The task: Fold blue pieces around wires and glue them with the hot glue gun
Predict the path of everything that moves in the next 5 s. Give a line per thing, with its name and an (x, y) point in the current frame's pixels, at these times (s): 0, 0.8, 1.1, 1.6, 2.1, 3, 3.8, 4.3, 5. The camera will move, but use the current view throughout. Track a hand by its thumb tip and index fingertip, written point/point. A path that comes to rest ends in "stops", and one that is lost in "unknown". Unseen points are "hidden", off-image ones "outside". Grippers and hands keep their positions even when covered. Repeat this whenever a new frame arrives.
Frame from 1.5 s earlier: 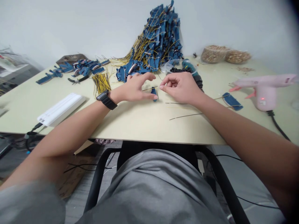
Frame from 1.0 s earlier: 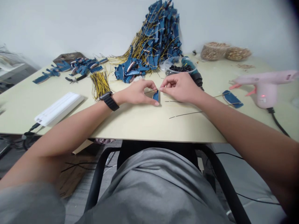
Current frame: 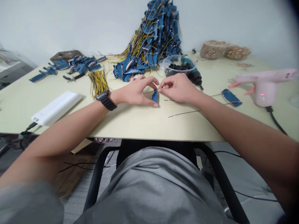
left hand: (159, 110)/(158, 89) (160, 110)/(155, 94) stops
right hand: (157, 91)/(158, 92) (156, 93)/(157, 95) (157, 94)/(157, 96) (158, 94)/(157, 97) (155, 95)/(158, 99) (160, 91)/(157, 96) (160, 92)/(157, 92) (160, 91)/(157, 93) (158, 92)/(157, 97)

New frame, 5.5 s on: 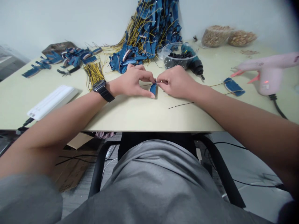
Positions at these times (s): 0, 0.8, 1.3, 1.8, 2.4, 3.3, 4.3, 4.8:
small blue plastic piece: (153, 89) (153, 88) (153, 89) (155, 88) (156, 87) (157, 91) (155, 84) (158, 74)
left hand: (156, 100)/(153, 86) (156, 101)/(149, 89) (156, 101)/(147, 89) (155, 102)/(156, 81) (160, 100)/(154, 84) (158, 105)/(157, 87) (159, 98)/(152, 80) (161, 82)/(151, 75)
right hand: (158, 84)/(154, 89) (157, 84)/(155, 87) (157, 84)/(155, 87) (156, 85)/(159, 85) (156, 82)/(161, 82) (159, 86)/(159, 85) (158, 74)/(161, 75) (158, 76)/(153, 69)

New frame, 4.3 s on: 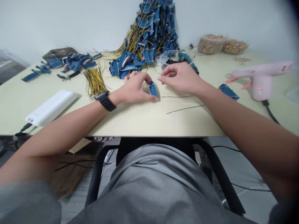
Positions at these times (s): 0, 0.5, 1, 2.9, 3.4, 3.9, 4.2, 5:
small blue plastic piece: (153, 90) (156, 79) (156, 79) (157, 81) (157, 81) (157, 79) (157, 79) (154, 74)
yellow and black wire pair: (145, 87) hidden hidden hidden (134, 116) (137, 116) (138, 116) (141, 112)
left hand: (157, 103)/(151, 85) (160, 88)/(149, 80) (153, 86)/(148, 91) unknown
right hand: (156, 80)/(159, 81) (156, 82)/(152, 75) (157, 83)/(153, 79) (155, 83)/(148, 74) (154, 83)/(148, 78) (155, 80)/(148, 78) (153, 80)/(147, 78) (159, 77)/(146, 73)

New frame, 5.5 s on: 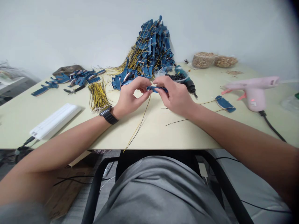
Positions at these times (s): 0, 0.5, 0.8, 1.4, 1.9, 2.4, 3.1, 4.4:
yellow and black wire pair: (140, 124) (141, 126) (143, 125) (144, 126) (153, 132) (165, 134) (173, 129) (182, 122)
left hand: (152, 95)/(151, 86) (153, 96)/(153, 86) (154, 96)/(156, 87) (155, 92)/(154, 85) (155, 94)/(150, 89) (155, 105)/(157, 87) (157, 98)/(148, 85) (156, 99)/(149, 90)
right hand: (159, 90)/(149, 85) (160, 88)/(150, 86) (162, 89)/(152, 87) (156, 82)/(158, 85) (151, 88)/(160, 87) (154, 92)/(156, 91) (148, 88)/(151, 96) (149, 97)/(155, 97)

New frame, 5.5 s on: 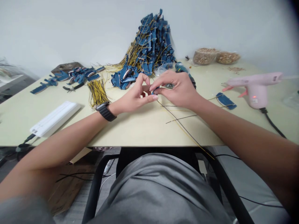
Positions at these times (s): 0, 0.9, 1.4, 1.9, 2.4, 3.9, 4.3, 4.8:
yellow and black wire pair: (184, 128) (162, 126) (154, 126) (154, 126) (154, 126) (156, 127) (157, 128) (155, 126)
left hand: (158, 97)/(150, 84) (154, 81)/(153, 89) (156, 78)/(152, 89) (152, 77)/(155, 88) (151, 78)/(155, 86) (155, 80)/(150, 85) (156, 82)/(151, 85) (154, 78)/(149, 84)
right hand: (152, 92)/(153, 94) (146, 86)/(152, 84) (147, 87)/(152, 83) (147, 84)/(152, 83) (150, 86)/(151, 83) (145, 89)/(158, 92) (146, 91)/(157, 92) (144, 88)/(156, 91)

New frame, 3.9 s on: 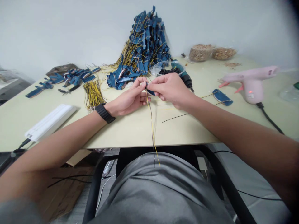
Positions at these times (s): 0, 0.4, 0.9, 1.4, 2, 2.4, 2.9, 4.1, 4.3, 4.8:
small blue plastic piece: (151, 91) (151, 91) (149, 88) (149, 89) (148, 87) (148, 87) (148, 88) (148, 88) (148, 88) (146, 85)
yellow and black wire pair: (153, 126) (154, 127) (152, 126) (155, 127) (166, 123) (172, 120) (174, 121) (172, 124) stops
left hand: (149, 79)/(145, 85) (150, 81)/(146, 84) (148, 76)/(144, 83) (149, 79)/(145, 84) (151, 83)/(146, 84) (149, 82)/(145, 84) (149, 83)/(146, 83) (151, 84)/(147, 83) stops
right hand: (140, 89)/(153, 91) (141, 90)/(152, 91) (139, 87)/(151, 90) (140, 89)/(152, 92) (146, 93)/(150, 91) (139, 89)/(150, 90) (150, 87)/(150, 88) (150, 89)/(152, 92) stops

